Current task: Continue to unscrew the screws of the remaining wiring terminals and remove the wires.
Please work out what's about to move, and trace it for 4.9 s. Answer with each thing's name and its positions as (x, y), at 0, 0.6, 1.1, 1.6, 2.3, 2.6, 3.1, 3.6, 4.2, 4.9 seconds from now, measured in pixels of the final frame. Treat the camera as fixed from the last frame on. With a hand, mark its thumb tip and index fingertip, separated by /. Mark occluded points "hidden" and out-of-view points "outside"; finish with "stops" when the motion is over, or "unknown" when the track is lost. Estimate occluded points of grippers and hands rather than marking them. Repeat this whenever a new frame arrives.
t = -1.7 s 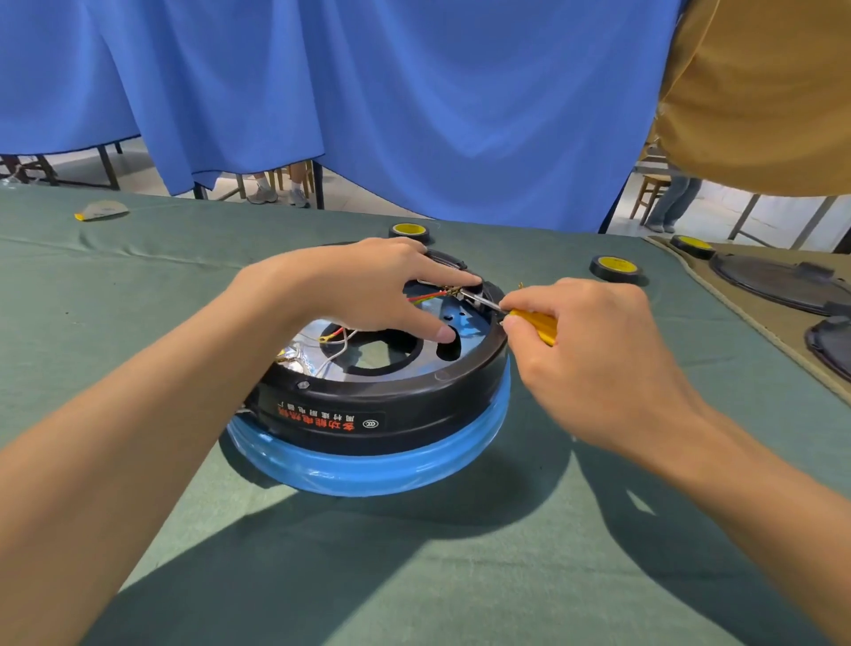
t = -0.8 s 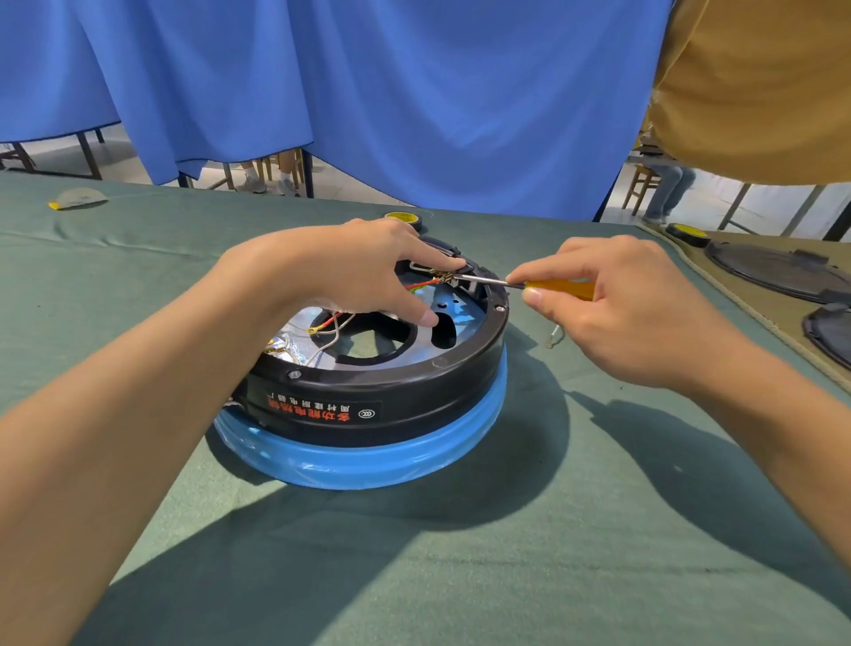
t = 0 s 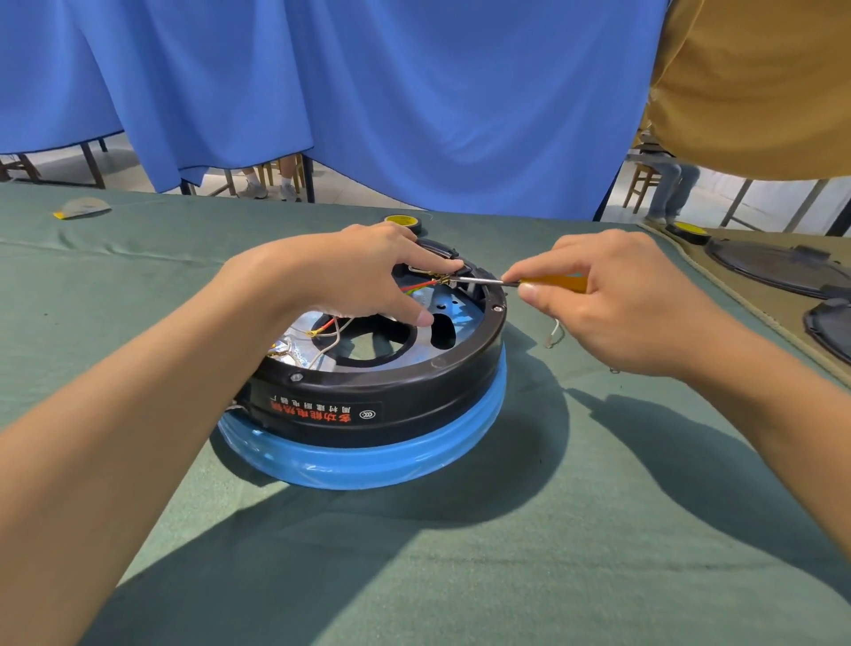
yellow-handled screwdriver: (535, 282) (533, 284) (529, 294) (531, 292) (524, 289) (524, 285) (587, 197) (712, 198) (666, 312) (543, 290)
red wire: (415, 286) (415, 286) (415, 286) (415, 286) (350, 307) (367, 283) (519, 232) (623, 294) (589, 374) (589, 374)
left hand: (438, 313)/(468, 254) (436, 309)/(467, 255) (434, 297)/(467, 257) (435, 301)/(475, 257) (399, 294)/(398, 296) (427, 264)/(414, 271) (516, 236)/(510, 246) (527, 311)/(481, 263) (522, 310)/(472, 269) (437, 323)/(424, 255)
right hand: (518, 279)/(497, 280) (520, 285)/(500, 286) (518, 296)/(497, 299) (517, 290)/(494, 282) (513, 290)/(490, 280) (515, 282)/(490, 265) (532, 211)/(548, 262) (676, 225)/(697, 249) (648, 350)/(684, 363) (510, 289)/(525, 303)

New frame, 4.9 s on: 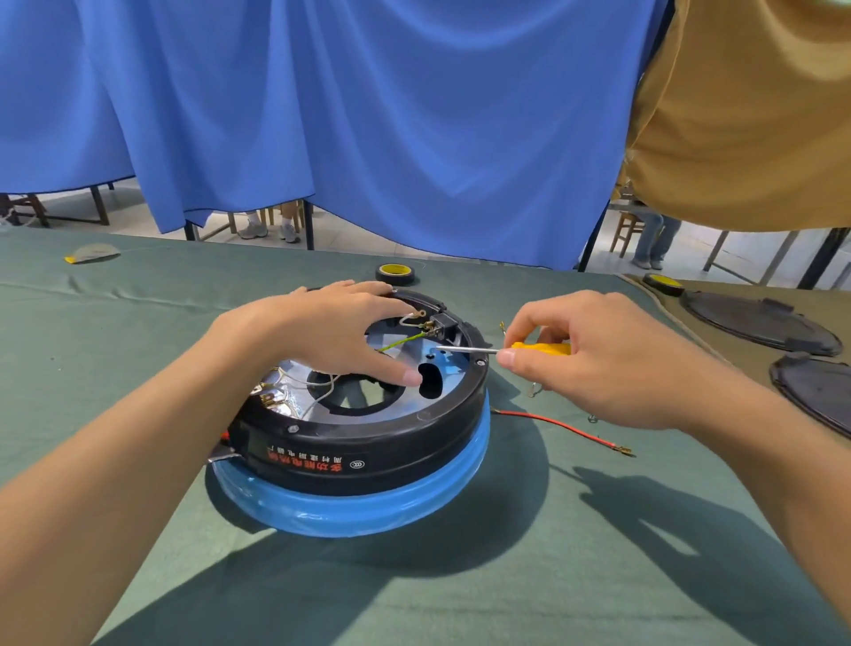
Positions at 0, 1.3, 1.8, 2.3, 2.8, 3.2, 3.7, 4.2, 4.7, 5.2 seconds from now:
black and blue electric cooker base: (351, 416) (357, 450) stops
yellow-handled screwdriver: (520, 349) (494, 349) (486, 351) (461, 342) (471, 325) (481, 344) (461, 347) (460, 349) (479, 338) (483, 359)
left hand: (425, 376)/(415, 308) (438, 386)/(445, 304) (435, 389)/(446, 307) (435, 385)/(445, 306) (432, 385)/(442, 306) (432, 384)/(442, 305) (437, 371)/(452, 304) (430, 370)/(449, 310) stops
right hand: (490, 348)/(504, 360) (469, 335)/(485, 370) (465, 344)/(499, 379) (462, 341)/(498, 358) (480, 316)/(483, 331) (464, 335)/(497, 373) (459, 350)/(475, 369) (453, 347)/(474, 370) (478, 333)/(482, 351) (457, 343)/(470, 384)

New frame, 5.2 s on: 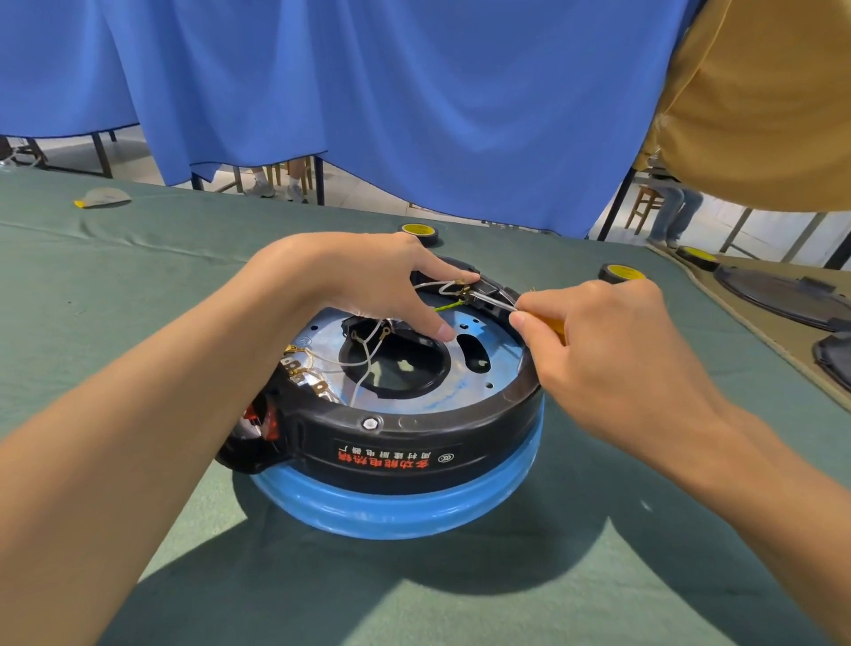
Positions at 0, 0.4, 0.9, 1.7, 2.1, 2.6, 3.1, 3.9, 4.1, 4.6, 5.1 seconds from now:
yellow-handled screwdriver: (535, 318) (538, 311) (542, 316) (522, 291) (543, 309) (538, 315) (537, 314) (533, 312) (538, 312) (529, 312) (499, 299)
left hand: (466, 330)/(487, 267) (467, 331)/(486, 268) (469, 331)/(488, 268) (463, 331)/(482, 269) (467, 330)/(485, 270) (465, 330)/(486, 268) (463, 332)/(485, 268) (463, 303)/(484, 266) (466, 304)/(486, 266) (462, 307)/(485, 271) (458, 307)/(481, 269)
right hand: (508, 300)/(517, 344) (512, 296)/(536, 343) (522, 303)/(534, 341) (531, 288)/(541, 302) (526, 295)/(545, 334) (510, 300)/(528, 344) (515, 300)/(528, 334) (509, 297)/(534, 345) (519, 296)/(533, 335) (511, 298)/(521, 336) (499, 299)/(529, 320)

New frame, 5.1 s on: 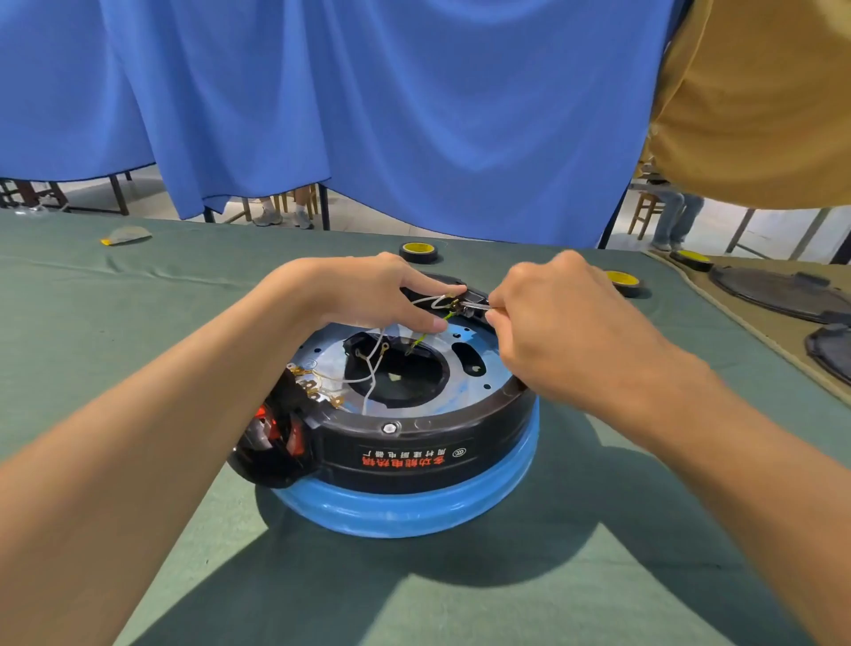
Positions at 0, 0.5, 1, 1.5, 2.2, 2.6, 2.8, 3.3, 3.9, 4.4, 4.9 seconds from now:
black and blue electric cooker base: (396, 410) (394, 406) (392, 409) (392, 410) (391, 411) (393, 411) (391, 410) (391, 411) (393, 419) (406, 443) (375, 402)
yellow-handled screwdriver: (488, 308) (511, 289) (529, 317) (521, 315) (523, 309) (526, 313) (522, 319) (519, 315) (538, 327) (559, 316) (495, 259)
left hand: (454, 317)/(474, 282) (453, 317)/(471, 282) (455, 314)/(475, 282) (455, 316)/(474, 284) (461, 318)/(478, 285) (462, 319)/(480, 288) (463, 322)/(480, 288) (456, 319)/(478, 285) (453, 321)/(469, 290) (395, 284)/(409, 290) (327, 287)/(323, 282)
right hand: (489, 308)/(515, 324) (513, 287)/(519, 306) (506, 301)/(528, 346) (502, 303)/(525, 341) (508, 296)/(517, 323) (505, 301)/(534, 337) (501, 309)/(522, 339) (498, 303)/(526, 336) (512, 331)/(534, 327) (526, 320)/(547, 333) (486, 275)/(501, 270)

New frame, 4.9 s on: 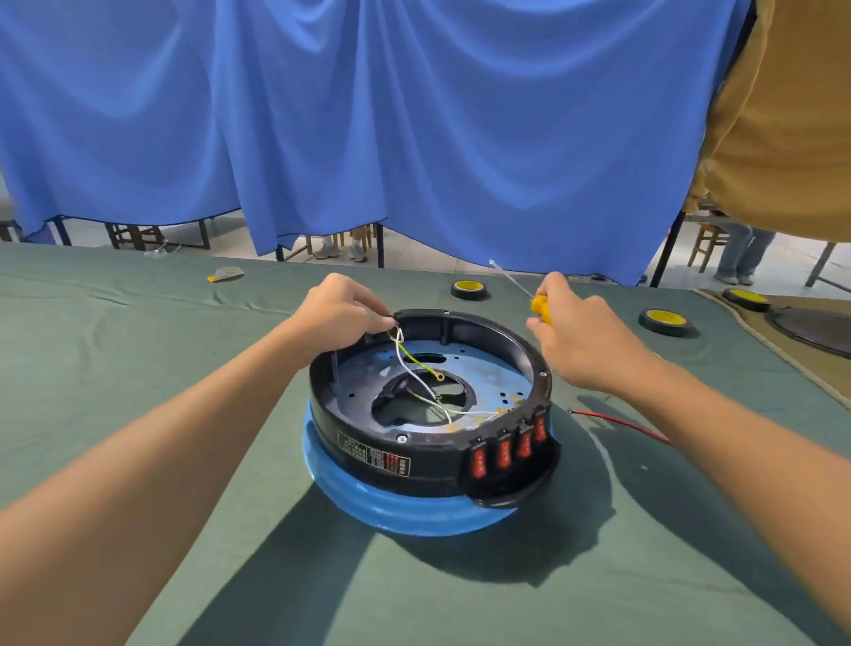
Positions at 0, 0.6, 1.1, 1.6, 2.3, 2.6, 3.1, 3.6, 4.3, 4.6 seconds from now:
black and blue electric cooker base: (431, 422) (457, 394) stops
yellow-handled screwdriver: (539, 302) (565, 318) (466, 362) (435, 368) (437, 369) (418, 367) (419, 367) (429, 364) (442, 358) (432, 364)
left hand: (393, 323)/(390, 318) (362, 315)/(367, 322) (367, 325)/(399, 310) (380, 324)/(420, 322) (386, 333)/(423, 320) (385, 333)/(416, 316) (391, 332)/(419, 317) stops
right hand: (531, 316)/(544, 312) (549, 328)/(556, 336) (434, 359)/(454, 367) (408, 360)/(448, 377) (412, 360)/(453, 374) (417, 367)/(445, 383) (419, 365)/(454, 376) (431, 360)/(462, 380) (434, 352)/(465, 371) (415, 352)/(451, 375)

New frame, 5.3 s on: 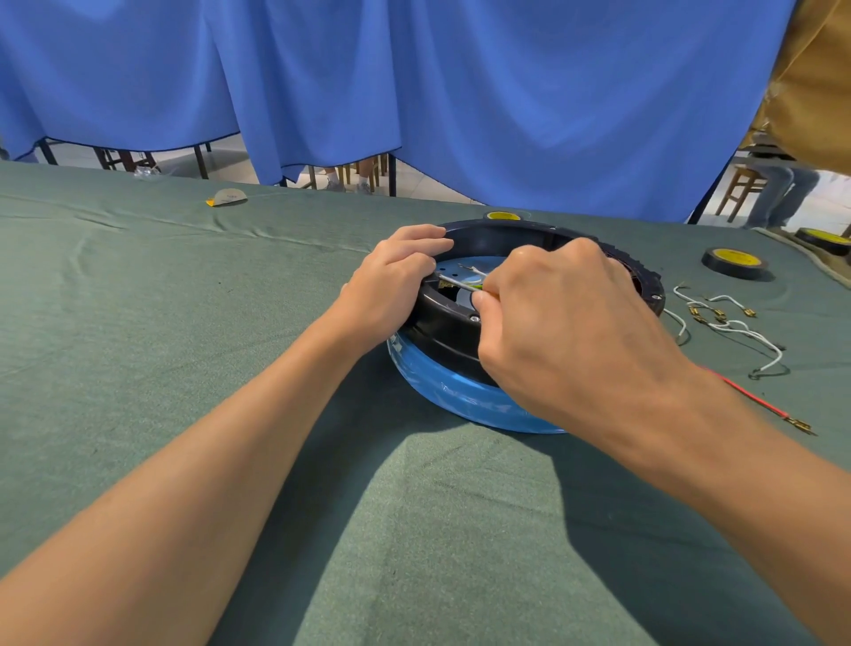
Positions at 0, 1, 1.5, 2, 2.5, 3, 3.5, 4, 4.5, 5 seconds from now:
yellow-handled screwdriver: (479, 290) (475, 295) (464, 295) (528, 291) (624, 197) (545, 277) (582, 207) (776, 183) (844, 320) (818, 324)
bunch of white wires: (477, 272) (477, 272) (477, 272) (477, 272) (477, 272) (525, 311) (543, 245) (761, 162) outside (827, 356)
left hand: (429, 263)/(459, 248) (428, 262)/(460, 245) (428, 263)/(456, 245) (427, 257)/(457, 245) (426, 259)/(466, 252) (427, 259)/(468, 255) (422, 257)/(467, 248) (474, 247)/(502, 241) (516, 268)/(535, 283) (505, 266)/(529, 277)
right hand: (470, 293)/(495, 300) (472, 299)/(517, 312) (469, 321)/(486, 314) (505, 278)/(546, 310) (582, 205)/(601, 218) (521, 315)/(523, 306) (551, 246)/(556, 247) (719, 208)/(748, 224) (834, 338)/outside (771, 330)/(835, 346)

